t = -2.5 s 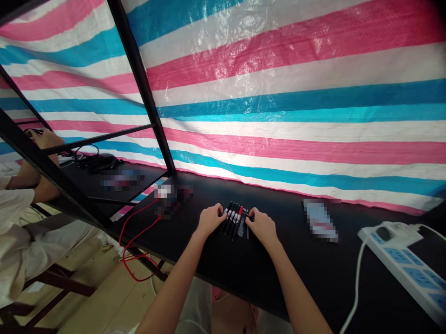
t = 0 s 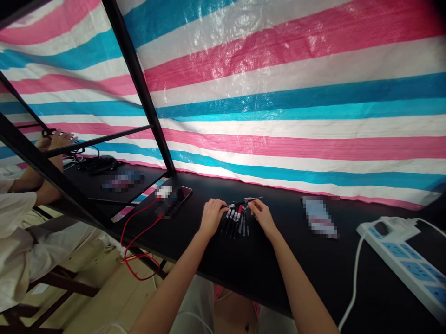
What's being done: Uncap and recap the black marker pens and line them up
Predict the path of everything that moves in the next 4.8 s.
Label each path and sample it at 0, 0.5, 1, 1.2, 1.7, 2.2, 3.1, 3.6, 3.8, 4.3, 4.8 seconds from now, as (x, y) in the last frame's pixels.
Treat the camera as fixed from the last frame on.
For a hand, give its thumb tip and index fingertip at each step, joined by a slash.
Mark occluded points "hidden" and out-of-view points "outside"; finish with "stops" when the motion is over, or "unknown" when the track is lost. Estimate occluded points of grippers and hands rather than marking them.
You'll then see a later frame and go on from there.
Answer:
black pen: (229, 206) (216, 198) (207, 204) (200, 207) stops
black pen: (229, 218) (229, 218) (229, 218) (229, 218) (218, 210) (216, 202) (225, 208) (225, 208) (225, 208) (226, 207) (219, 202)
thin pen refill: (247, 223) (247, 223) (247, 223) (246, 221) (257, 213) (258, 212) (256, 202) (256, 202) (254, 203) (253, 202) hidden
left hand: (228, 208)/(227, 209) (216, 201)/(214, 202) (210, 204)/(206, 201) (224, 206)/(222, 208) (221, 210)/(220, 213) (219, 205)/(219, 203) (228, 210)/(227, 208) (228, 210)/(227, 208) (228, 210)/(228, 208) (228, 210)/(230, 206) (222, 205)/(219, 203)
right hand: (250, 203)/(246, 201) (250, 214)/(253, 215) (248, 215)/(253, 215) (247, 215)/(252, 215) (260, 214)/(261, 216) (262, 215)/(262, 217) (265, 201)/(259, 200) (266, 201)/(260, 200) (265, 202)/(259, 201) (258, 201)/(253, 200) (254, 201)/(246, 199)

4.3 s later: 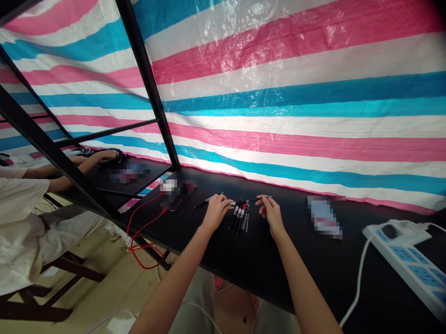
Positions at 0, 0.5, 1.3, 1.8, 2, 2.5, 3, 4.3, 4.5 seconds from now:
black pen: (230, 203) (223, 198) (212, 200) (218, 199) (218, 199) (211, 200) stops
thin pen refill: (247, 219) (247, 219) (247, 219) (247, 219) (247, 219) (247, 219) (247, 219) (262, 208) (262, 205)
left hand: (232, 206)/(234, 202) (226, 201)/(223, 199) (213, 201)/(211, 196) (216, 203)/(215, 202) (217, 203)/(216, 202) (218, 203)/(218, 202) (234, 215)/(230, 213) (229, 211)/(231, 203) (231, 210)/(233, 205)
right hand: (263, 198)/(257, 197) (259, 198)/(251, 196) (262, 198)/(253, 199) (252, 207)/(247, 208) (252, 208)/(247, 209) (252, 208)/(247, 208) (250, 214)/(253, 215) (262, 209)/(264, 215) (262, 204)/(262, 211)

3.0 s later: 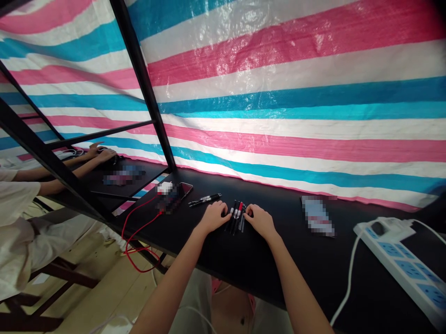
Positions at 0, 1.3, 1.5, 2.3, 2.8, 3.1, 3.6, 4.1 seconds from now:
black pen: (231, 214) (223, 211) (225, 209) (227, 204) (227, 204) (229, 204) (224, 198) (215, 203)
thin pen refill: (243, 220) (257, 209) (258, 205) (259, 199) (258, 199) (256, 201) hidden hidden
left hand: (230, 215)/(226, 214) (225, 211)/(227, 204) (227, 211)/(229, 206) (226, 206)/(227, 204) (226, 205)/(227, 205) (226, 206)/(228, 204) (221, 201)/(225, 195) (216, 203)/(217, 202)
right hand: (246, 214)/(249, 216) (257, 210)/(260, 215) (258, 204)/(257, 211) (261, 195)/(253, 198) (260, 196)/(253, 198) (253, 198)/(247, 199) stops

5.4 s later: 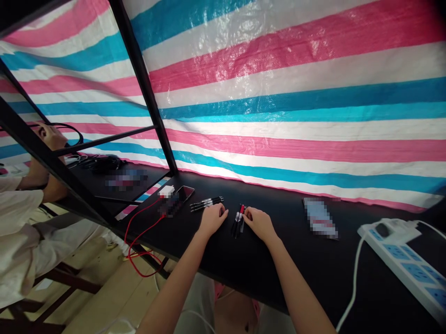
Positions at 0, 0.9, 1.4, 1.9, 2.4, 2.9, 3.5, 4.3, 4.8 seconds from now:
black pen: (236, 219) (229, 213) (228, 209) (228, 207) (231, 206) (232, 207) (232, 209) (228, 209) (210, 206)
thin pen refill: (242, 221) (251, 210) (259, 210) (261, 209) (264, 201) (263, 201) (262, 202) hidden hidden
left hand: (227, 211)/(224, 213) (231, 213)/(228, 215) (230, 210)/(226, 211) (230, 209)/(227, 211) (231, 209)/(229, 209) (232, 210)/(230, 211) (233, 211)/(231, 212) (226, 210)/(225, 211) (208, 207)/(209, 207)
right hand: (244, 215)/(247, 219) (255, 212)/(253, 208) (261, 214)/(262, 215) (258, 213)/(258, 218) (266, 199)/(259, 199) (265, 199)/(258, 198) (264, 199)/(258, 201) (249, 205)/(251, 196) (248, 207)/(248, 198)

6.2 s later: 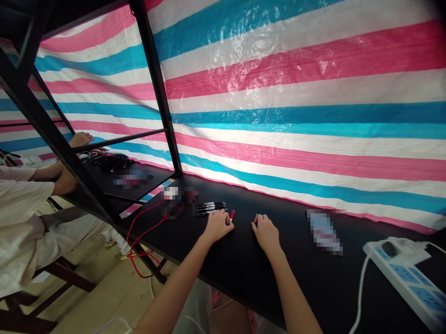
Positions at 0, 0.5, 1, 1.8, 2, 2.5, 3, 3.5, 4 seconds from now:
pen with red grip: (229, 223) (225, 215) (232, 214) (234, 215) (233, 215) (233, 215) (230, 211) (222, 212) (215, 213)
thin pen refill: (256, 221) (265, 219) (260, 214) (263, 208) (263, 209) (262, 210) hidden hidden hidden
left hand: (231, 223)/(227, 224) (227, 215)/(225, 218) (231, 216)/(232, 215) (233, 218)/(234, 216) (233, 217)/(234, 217) (232, 217)/(234, 216) (230, 214)/(232, 211) (223, 212)/(224, 211) (216, 213)/(217, 213)
right hand: (254, 223)/(255, 223) (267, 223)/(266, 222) (262, 216)/(260, 220) (266, 208)/(262, 207) (266, 209)/(262, 208) (266, 210)/(262, 209) (248, 218)/(243, 213) (249, 220)/(243, 219) (249, 219)/(243, 219)

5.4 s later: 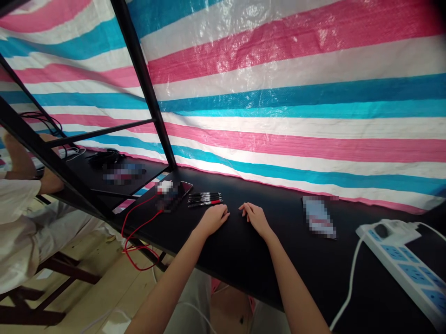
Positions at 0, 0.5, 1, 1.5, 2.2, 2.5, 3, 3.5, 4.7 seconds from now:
pen with red grip: (206, 203) (206, 203) (206, 203) (206, 203) (208, 203) (211, 206) (223, 205) (229, 208) (225, 207)
left hand: (229, 214)/(225, 215) (228, 213)/(225, 216) (228, 213)/(225, 216) (227, 213)/(226, 213) (209, 205)/(207, 202) (214, 206)/(211, 205) (225, 206)/(223, 204) (232, 211)/(229, 210) (229, 206)/(222, 214)
right hand: (246, 204)/(240, 210) (244, 206)/(242, 215) (244, 206)/(242, 215) (244, 206)/(242, 215) (244, 206)/(242, 215) (244, 206)/(241, 215) (240, 206)/(235, 203) (245, 202)/(240, 201) (263, 195)/(259, 201)

